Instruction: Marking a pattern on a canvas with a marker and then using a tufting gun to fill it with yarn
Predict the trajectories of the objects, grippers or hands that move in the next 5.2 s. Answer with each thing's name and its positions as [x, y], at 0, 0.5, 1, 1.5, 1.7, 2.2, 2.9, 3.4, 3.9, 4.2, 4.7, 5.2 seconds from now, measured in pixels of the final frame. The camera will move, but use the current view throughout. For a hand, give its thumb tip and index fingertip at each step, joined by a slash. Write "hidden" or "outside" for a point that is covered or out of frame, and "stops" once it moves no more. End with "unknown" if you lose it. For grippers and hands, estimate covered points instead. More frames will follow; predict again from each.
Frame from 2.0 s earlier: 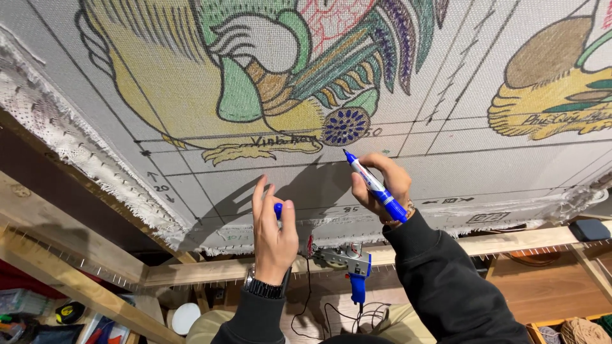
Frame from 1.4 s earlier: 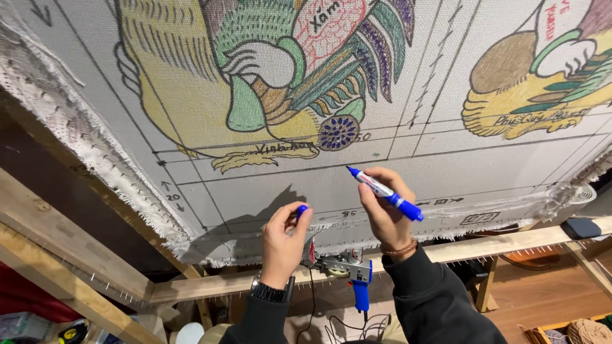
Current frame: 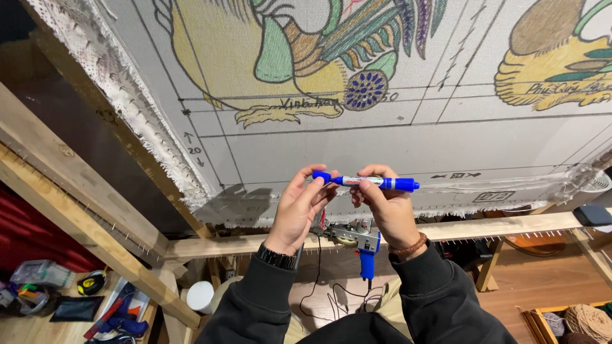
blue and white marker: [375, 183] [344, 193] [291, 213] [216, 255] [202, 266] outside outside outside hidden hidden hidden hidden
blue marker cap: [321, 177] [307, 195] [264, 221] [194, 248] [181, 255] outside outside hidden hidden hidden hidden hidden
silver and blue tufting gun: [354, 236] [354, 236] [354, 236] [354, 236] [354, 236] [354, 236] [354, 236] [354, 236] [354, 236] [354, 236] [356, 252] [362, 257]
left hand: [321, 179]/[323, 167] [296, 185]/[304, 209] [259, 221]/[264, 232] [215, 253]/[220, 248] [196, 263]/[205, 257] [154, 332]/[144, 341] outside outside [209, 277]/[213, 294] [281, 257]/[280, 254] [307, 278]/[305, 289] [308, 276]/[307, 286]
right hand: [363, 180]/[361, 173] [328, 193]/[322, 184] [298, 206]/[292, 205] [231, 265]/[232, 257] [220, 276]/[222, 276] [208, 287]/[211, 288] [217, 274]/[219, 280] [201, 268]/[200, 276] [277, 242]/[277, 247] [345, 244]/[348, 243] [386, 277]/[391, 272] [367, 283]/[377, 279]

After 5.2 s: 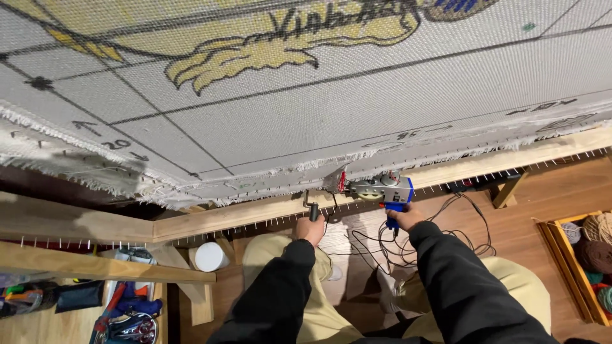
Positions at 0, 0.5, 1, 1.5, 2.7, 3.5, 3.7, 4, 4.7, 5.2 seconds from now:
silver and blue tufting gun: [381, 190] [373, 180] [379, 190] [402, 193] [599, 139] [589, 147] [582, 149] [552, 153] [553, 151] [531, 140]
left hand: [322, 219]/[322, 229] [328, 223]/[332, 231] [321, 221]/[324, 234] [322, 205]/[326, 220] [489, 137]/[481, 136] [483, 135]/[482, 135] [484, 125]/[472, 129] [474, 114]/[449, 132] [478, 107]/[459, 120] [457, 100]/[436, 118]
right hand: [385, 213]/[395, 207] [385, 199]/[397, 196] [414, 210]/[421, 200] [444, 237]/[457, 211] [609, 237]/[611, 234] [599, 250]/[590, 231] [598, 263]/[586, 234] [572, 266]/[570, 247] [575, 270]/[568, 246] [534, 256]/[534, 237]

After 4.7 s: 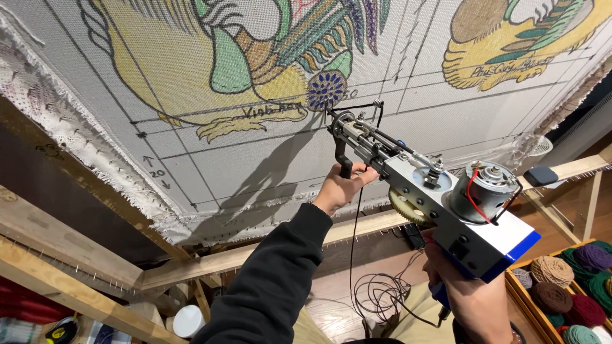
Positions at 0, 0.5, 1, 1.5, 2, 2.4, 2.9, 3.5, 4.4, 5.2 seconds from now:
silver and blue tufting gun: [426, 191] [411, 185] [400, 174] [393, 173] [392, 170] [396, 165] [410, 177] [456, 194] [459, 195] [450, 195]
left hand: [376, 168]/[372, 178] [366, 165]/[356, 176] [357, 155]/[338, 161] [354, 154]/[352, 160] [353, 152]/[350, 157] [354, 148]/[356, 150] [357, 159]/[362, 167] [387, 175]/[392, 183] [323, 107]/[328, 123] [326, 132]/[333, 147]
right hand: [430, 246]/[428, 236] [411, 243]/[412, 234] [392, 234]/[393, 221] [389, 231]/[398, 210] [388, 222]/[389, 219] [387, 217]/[390, 215] [406, 232]/[409, 239] [457, 254]/[448, 235] [465, 256]/[457, 234] [457, 258]/[447, 237]

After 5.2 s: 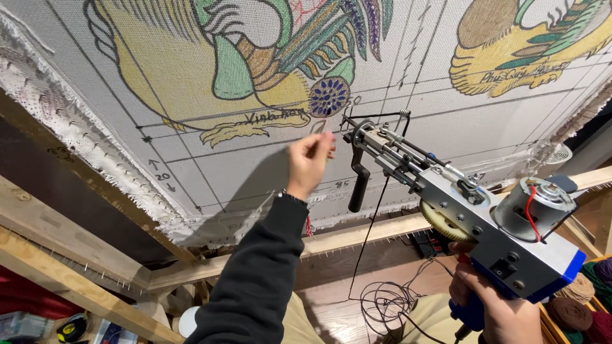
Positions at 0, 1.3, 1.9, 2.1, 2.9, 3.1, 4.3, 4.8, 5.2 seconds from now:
silver and blue tufting gun: [455, 203] [437, 191] [405, 170] [402, 167] [409, 164] [421, 175] [495, 205] [481, 204] [484, 205]
left hand: [329, 137]/[335, 151] [381, 188]/[381, 189] [372, 165]/[367, 173] [370, 161]/[369, 164] [372, 154]/[372, 154] [380, 164]/[364, 166] [322, 114]/[325, 132] [326, 110]/[321, 136] [327, 108]/[321, 135]
right hand: [461, 269]/[452, 246] [440, 255]/[441, 258] [406, 233]/[407, 231] [399, 226]/[398, 216] [404, 219]/[399, 209] [419, 232]/[422, 233] [493, 270]/[484, 250] [483, 272]/[479, 267] [486, 273]/[481, 262]

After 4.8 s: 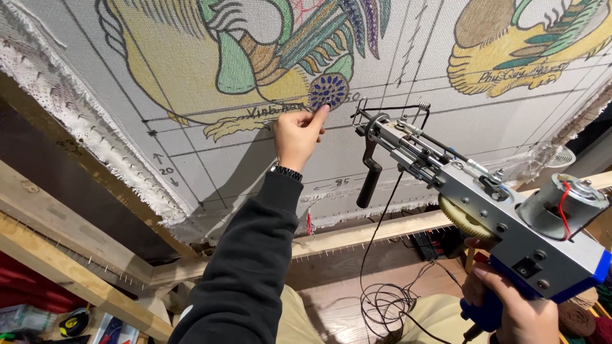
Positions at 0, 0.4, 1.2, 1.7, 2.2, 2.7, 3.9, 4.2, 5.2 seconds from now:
silver and blue tufting gun: [478, 201] [481, 201] [464, 201] [459, 201] [459, 201] [447, 197] [452, 198] [449, 197] [434, 197]
left hand: [326, 108]/[322, 133] [328, 106]/[322, 132] [379, 190]/[386, 177] [395, 197]/[395, 196] [390, 202]/[386, 203] [388, 193]/[387, 193] [394, 188]/[390, 193] [390, 190]/[387, 192] [374, 187]/[352, 192]
right hand: [479, 267]/[475, 263] [482, 268]/[477, 257] [471, 269]/[468, 265] [466, 269]/[458, 252] [465, 271]/[465, 265] [454, 264]/[457, 268] [457, 260]/[455, 248] [456, 264]/[447, 244] [436, 268]/[441, 262]

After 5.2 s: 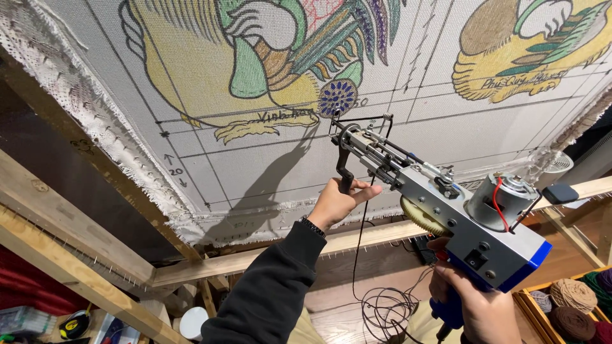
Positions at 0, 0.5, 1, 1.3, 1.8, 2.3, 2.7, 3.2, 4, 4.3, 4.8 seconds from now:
silver and blue tufting gun: [436, 199] [430, 195] [429, 196] [430, 196] [432, 196] [428, 193] [425, 191] [410, 186] [411, 197] [422, 211] [418, 205]
left hand: [378, 189]/[356, 193] [373, 187]/[362, 197] [373, 188]/[372, 190] [373, 187]/[367, 195] [373, 185]/[365, 194] [371, 184]/[362, 194] [370, 182]/[363, 192] [364, 172]/[346, 188] [366, 177]/[367, 180] [374, 185]/[374, 190] [370, 183]/[366, 192]
right hand: [439, 269]/[444, 263] [430, 263]/[426, 251] [429, 266]/[424, 247] [429, 265]/[423, 247] [429, 263]/[425, 248] [428, 261]/[434, 256] [422, 259]/[429, 255] [404, 250]/[407, 239] [406, 271]/[418, 257] [417, 283]/[415, 262] [411, 273]/[414, 259]

